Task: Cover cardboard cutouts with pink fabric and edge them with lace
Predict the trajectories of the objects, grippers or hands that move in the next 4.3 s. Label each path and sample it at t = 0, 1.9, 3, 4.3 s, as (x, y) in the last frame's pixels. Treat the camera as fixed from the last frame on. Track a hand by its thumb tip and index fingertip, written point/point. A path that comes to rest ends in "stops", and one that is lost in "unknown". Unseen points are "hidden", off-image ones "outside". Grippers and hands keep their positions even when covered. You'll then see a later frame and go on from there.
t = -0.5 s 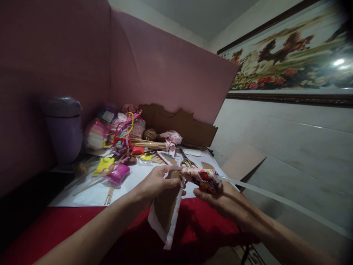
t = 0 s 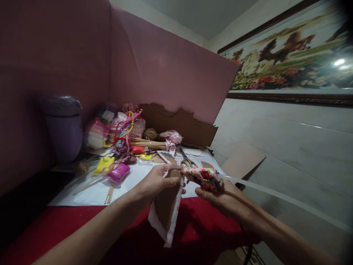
fan-shaped cardboard with pink fabric: (167, 205) (165, 196) stops
floral hot glue gun: (204, 178) (211, 167) (220, 176) (220, 176)
left hand: (184, 181)/(188, 172) (178, 172)/(178, 161) (181, 179)/(182, 159) (178, 178)/(181, 170)
right hand: (195, 188)/(190, 182) (212, 173)/(212, 171) (179, 164)/(177, 177) (180, 166)/(182, 169)

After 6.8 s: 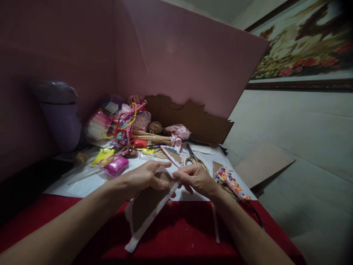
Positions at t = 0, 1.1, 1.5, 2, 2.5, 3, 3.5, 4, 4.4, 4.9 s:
fan-shaped cardboard with pink fabric: (148, 204) (152, 198) (154, 197) (152, 196) (153, 197) (154, 193) (154, 189) (153, 182) stops
left hand: (169, 186)/(174, 165) (171, 180)/(174, 157) (173, 177)/(178, 159) (168, 169)/(175, 163) (169, 170)/(175, 167) (169, 168)/(174, 164) (170, 167)/(171, 158) (166, 162)/(166, 156) (169, 164)/(169, 159) (168, 165)/(169, 159)
right hand: (173, 173)/(179, 188) (184, 158)/(171, 166) (199, 159)/(177, 158) (204, 163)/(192, 149) (190, 160)/(187, 165) (191, 162)/(183, 159) (187, 158)/(184, 161) (180, 159)/(178, 167) (185, 155)/(187, 169) (180, 160)/(177, 162)

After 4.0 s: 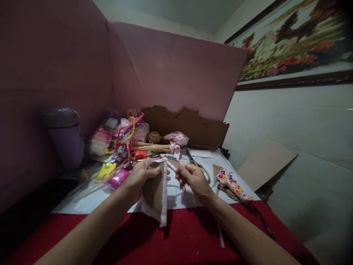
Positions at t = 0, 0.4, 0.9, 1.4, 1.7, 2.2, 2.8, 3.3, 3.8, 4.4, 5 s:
right hand: (178, 166)/(178, 174) (183, 162)/(186, 176) (178, 168)/(176, 169) (184, 162)/(188, 174) (180, 165)/(180, 174) (178, 168)/(177, 171) (184, 176)/(184, 174) (180, 170)/(179, 169) (183, 175)/(180, 172) (182, 175)/(179, 173) (187, 179)/(188, 177)

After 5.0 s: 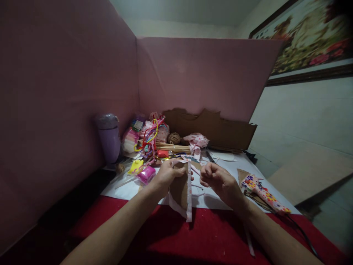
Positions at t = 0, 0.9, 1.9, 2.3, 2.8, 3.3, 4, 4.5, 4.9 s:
fan-shaped cardboard with pink fabric: (180, 190) (180, 189) (181, 189) (181, 190) (180, 190) (181, 190) (184, 192) (189, 197) (195, 174)
left hand: (190, 172)/(191, 168) (191, 170)/(189, 167) (191, 171)/(190, 167) (191, 172)/(190, 167) (191, 172)/(191, 167) (191, 172)/(191, 167) (195, 172)/(194, 163) (202, 180)/(198, 161) (192, 179)/(194, 174)
right hand: (212, 178)/(213, 176) (209, 175)/(211, 181) (203, 174)/(200, 171) (208, 178)/(208, 176) (204, 167)/(205, 166) (203, 167)/(202, 166) (204, 167)/(201, 167) (199, 178)/(197, 175) (207, 170)/(207, 166)

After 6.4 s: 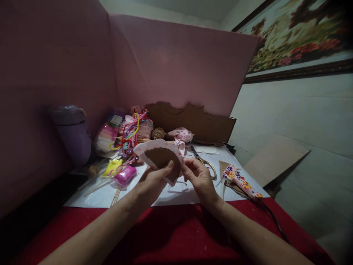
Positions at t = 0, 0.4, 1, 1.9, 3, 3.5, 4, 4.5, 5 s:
fan-shaped cardboard with pink fabric: (163, 159) (162, 158) (154, 156) (153, 156) (170, 180) stops
left hand: (175, 162)/(177, 158) (174, 161)/(176, 159) (169, 156)/(165, 150) (165, 155)/(163, 152) (158, 156)/(150, 150) (179, 172)/(181, 173) (177, 173)/(178, 178) (175, 168)/(173, 182) (188, 175)/(188, 182)
right hand: (182, 166)/(181, 166) (181, 166)/(183, 173) (185, 163)/(181, 168) (181, 170)/(178, 167) (178, 176)/(181, 177) (178, 168)/(176, 174) (178, 169)/(177, 178) (181, 167)/(175, 170) (180, 169)/(177, 178)

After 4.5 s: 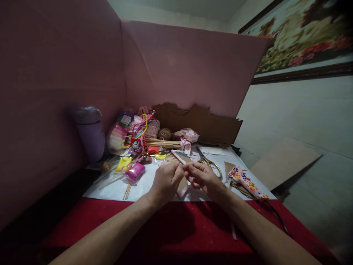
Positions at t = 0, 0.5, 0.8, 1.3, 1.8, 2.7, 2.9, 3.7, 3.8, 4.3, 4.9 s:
fan-shaped cardboard with pink fabric: (182, 186) (182, 186) (182, 186) (182, 186) (182, 186) (182, 186) (182, 186) (182, 186) (179, 179) (184, 176) (197, 158)
left hand: (183, 166)/(181, 178) (195, 173)/(195, 180) (195, 173)/(193, 178) (194, 172)/(192, 178) (174, 159)/(176, 165) unknown
right hand: (189, 165)/(182, 168) (188, 167)/(184, 176) (188, 165)/(188, 179) (188, 165)/(188, 180) (193, 161)/(190, 170) (190, 165)/(190, 165) (192, 161)/(191, 166) (184, 175)/(182, 179) (184, 176)/(182, 179) (185, 173)/(181, 175) (192, 166)/(192, 165)

